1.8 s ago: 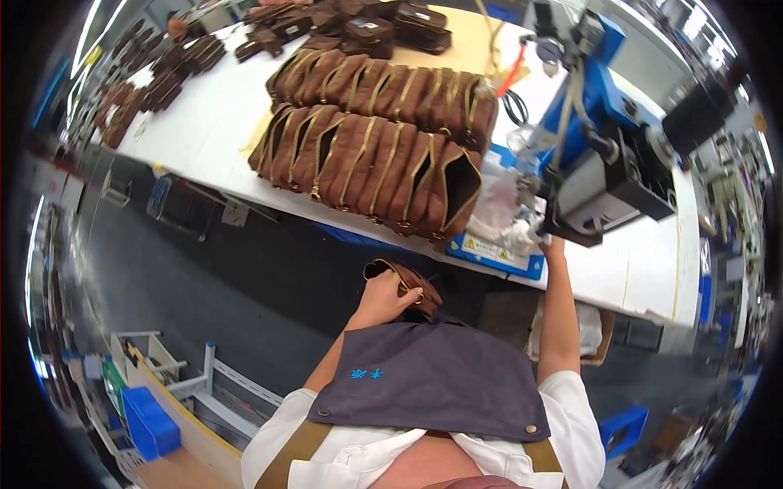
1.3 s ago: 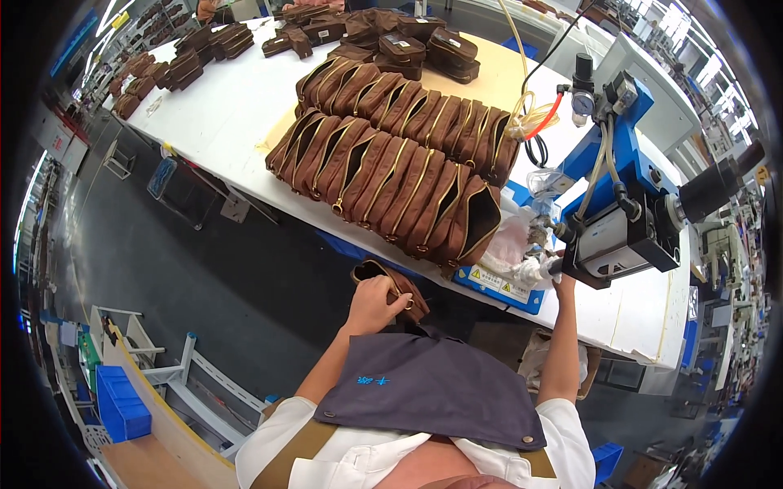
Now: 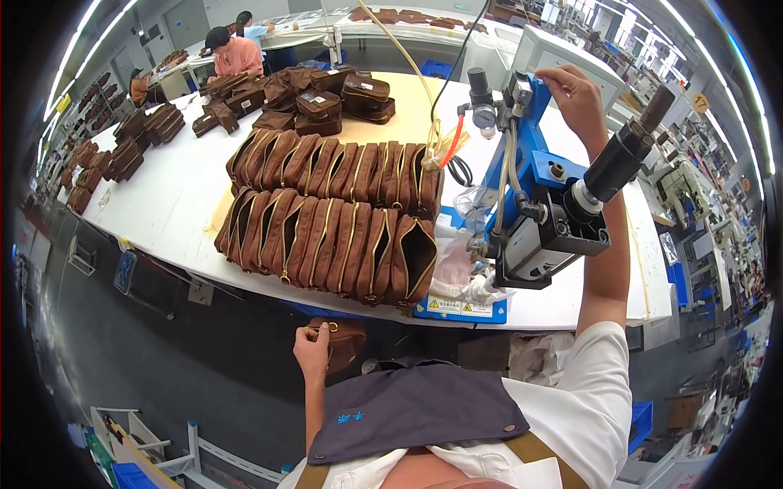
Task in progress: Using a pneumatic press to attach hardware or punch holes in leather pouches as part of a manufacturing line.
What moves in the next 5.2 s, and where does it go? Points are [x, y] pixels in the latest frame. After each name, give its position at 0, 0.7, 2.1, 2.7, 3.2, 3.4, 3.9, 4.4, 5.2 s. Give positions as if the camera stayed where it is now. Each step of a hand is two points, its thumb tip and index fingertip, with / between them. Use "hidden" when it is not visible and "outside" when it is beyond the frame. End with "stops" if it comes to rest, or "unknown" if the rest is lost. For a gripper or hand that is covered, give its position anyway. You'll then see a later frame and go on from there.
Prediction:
brown zippered pouch: [339, 341] [334, 341] [383, 334] [404, 325] [466, 376] [477, 347] [483, 311] [481, 311] [484, 372]
left hand: [323, 324]/[316, 338] [343, 335]/[328, 340] [421, 345]/[413, 333] [440, 339]/[439, 329] [479, 354]/[481, 346] [489, 323]/[490, 314] [485, 270]/[482, 272] [488, 271]/[487, 274] [489, 335]/[484, 337]
right hand: [548, 79]/[540, 73] [553, 87]/[544, 75] [426, 337]/[426, 334] [442, 336]/[443, 332] [476, 366]/[468, 340] [484, 333]/[483, 317] [490, 297]/[492, 278] [493, 296]/[490, 279] [467, 365]/[479, 338]

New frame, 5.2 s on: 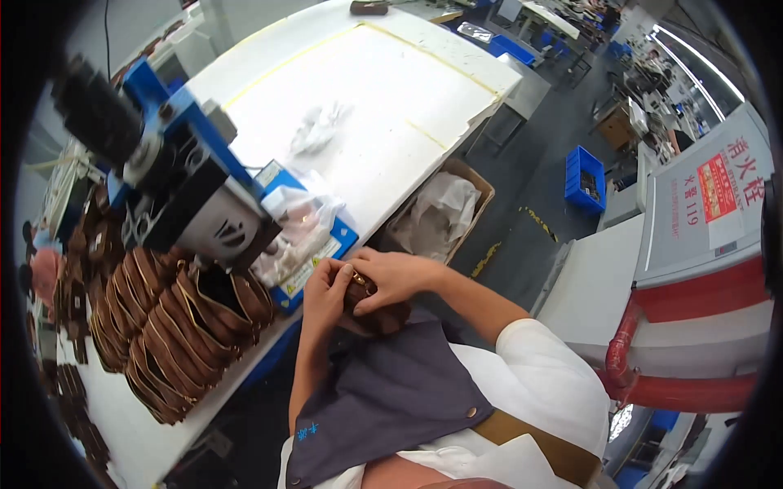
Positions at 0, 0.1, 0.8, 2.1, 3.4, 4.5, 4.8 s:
brown zippered pouch: [373, 306] [382, 294] [370, 131] [338, 148] stops
brown zippered pouch: [233, 273] [233, 273] [233, 273] [251, 251] [270, 230] [279, 233] [259, 245]
row of brown zippered pouches: [190, 327] [190, 327] [190, 327] [198, 330] [209, 322] [271, 286] [256, 296]
left hand: [350, 266]/[349, 269] [358, 256]/[360, 261] [308, 357]/[307, 352] [170, 378]/[150, 366] [156, 394]/[146, 393] [151, 397]/[151, 398] [154, 404]/[148, 402]
right hand: [360, 309]/[348, 273] [368, 297]/[357, 266] [389, 150]/[396, 120] [252, 254]/[267, 230] [271, 239]/[289, 216] [280, 238]/[294, 217] [256, 252]/[271, 232]

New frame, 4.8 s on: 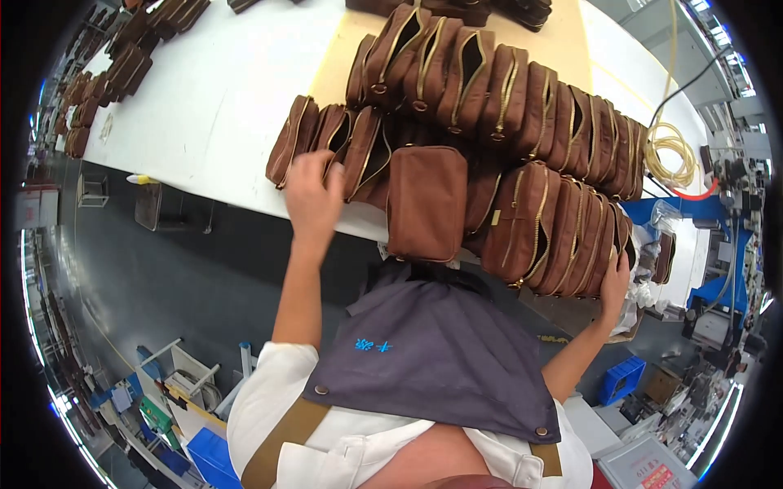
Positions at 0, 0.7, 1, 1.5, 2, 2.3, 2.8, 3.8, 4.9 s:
brown zippered pouch: [619, 251] [611, 241] [603, 236] [522, 201] [538, 214] [558, 254] [553, 320] [511, 294] [543, 224]
row of brown zippered pouches: [532, 226] [528, 215] [522, 213] [408, 168] [394, 161] [424, 173] stops
left hand: [340, 171]/[332, 158] [500, 220]/[478, 172] [509, 236]/[518, 186] [384, 159]/[354, 122] [349, 127]/[325, 109] [482, 209]/[481, 178] [566, 345]/[559, 323] [552, 323]/[540, 319] [599, 238]/[586, 230]
right hand: [614, 251]/[619, 246] [593, 243]/[600, 236] [593, 243]/[596, 238] [509, 220]/[515, 187] [559, 231]/[555, 210] [591, 288]/[584, 274] [586, 309]/[580, 296] [581, 242]/[580, 237] [741, 266]/[740, 256]

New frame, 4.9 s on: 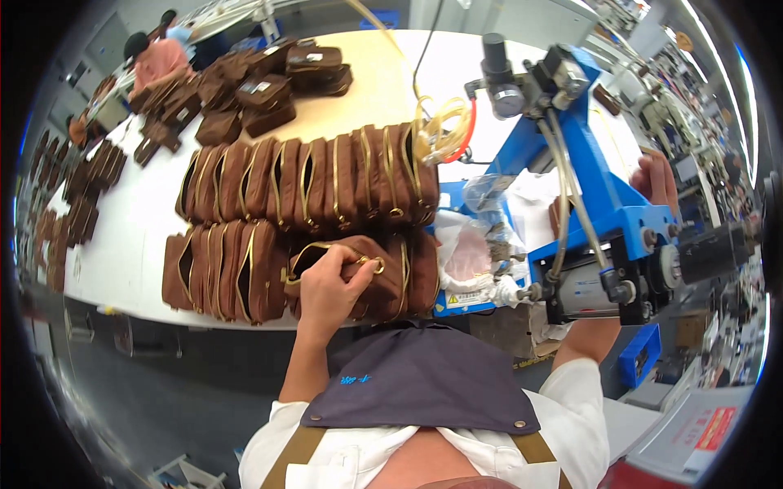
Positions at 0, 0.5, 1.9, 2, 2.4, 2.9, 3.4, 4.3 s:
brown zippered pouch: [346, 274] [352, 266] [372, 311] [368, 306] [370, 301] [373, 304] [413, 319] [501, 310]
left hand: [371, 264]/[351, 264] [346, 254]/[324, 254] [367, 319]/[354, 311] [387, 315]/[372, 308] [416, 320]/[410, 308] [426, 329]/[426, 316] [452, 343]/[449, 335] [509, 282]/[502, 281]
right hand: [648, 159]/[641, 148] [586, 58]/[579, 47] [595, 246]/[590, 236] [564, 279]/[558, 270] [442, 318]/[439, 312] [437, 320]/[440, 316] [459, 347]/[461, 318] [508, 309]/[514, 285]

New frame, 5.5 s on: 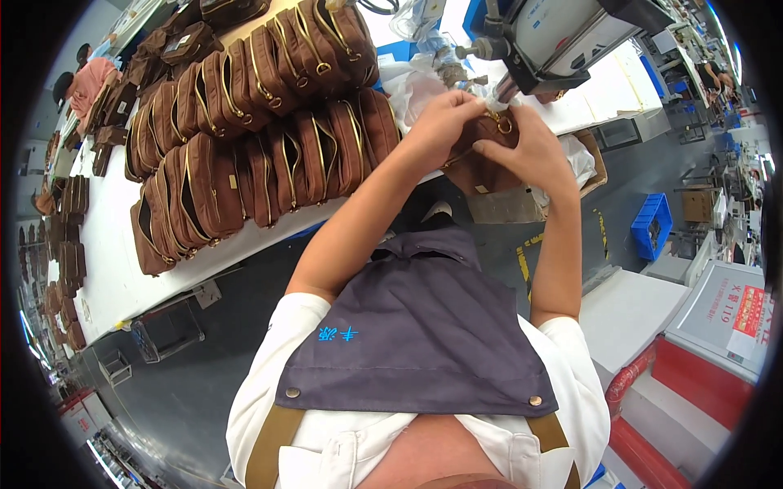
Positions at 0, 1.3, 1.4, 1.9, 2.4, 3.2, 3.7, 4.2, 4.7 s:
brown zippered pouch: [486, 154] [553, 97] stops
brown zippered pouch: [354, 137] [354, 137] [354, 137] [353, 126] [313, 133] [283, 127] [289, 139] stops
left hand: [483, 104]/[484, 108] [377, 144]/[364, 140] [368, 147]/[359, 141] [362, 142]/[353, 120] [269, 160]/[260, 144] [285, 172]/[277, 163] [319, 150]/[306, 137] [321, 144]/[320, 129] [335, 146]/[321, 130]
right hand: [487, 143]/[500, 108] [472, 103]/[469, 91] [466, 98]/[462, 88] [518, 82]/[516, 72] outside outside outside outside outside

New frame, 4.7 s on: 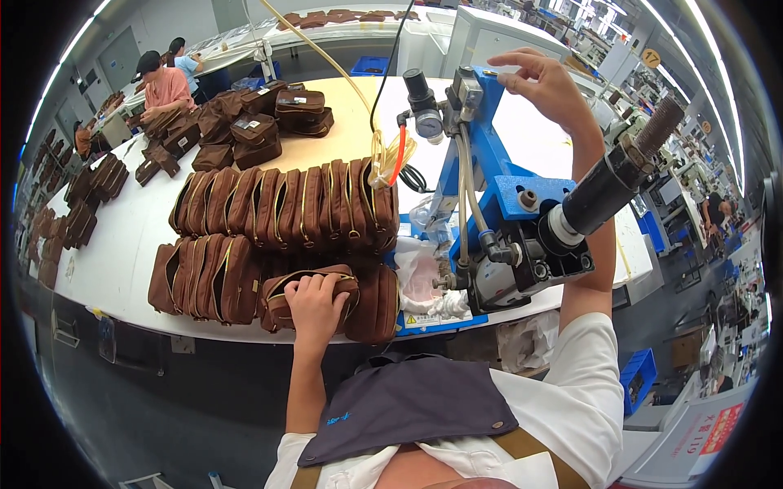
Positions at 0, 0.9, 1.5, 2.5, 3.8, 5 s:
brown zippered pouch: [311, 296] [318, 306] [311, 311] [422, 385] [460, 322] [565, 248]
left hand: [344, 294]/[337, 279] [366, 313]/[357, 307] [352, 327]/[335, 328] [426, 378]/[430, 369] [466, 286]/[464, 289] [385, 324]/[387, 292]
right hand: [499, 76]/[491, 65] [421, 337]/[417, 337] [372, 308]/[372, 302] [427, 392]/[424, 350] [473, 308]/[473, 292] [569, 267]/[584, 257]

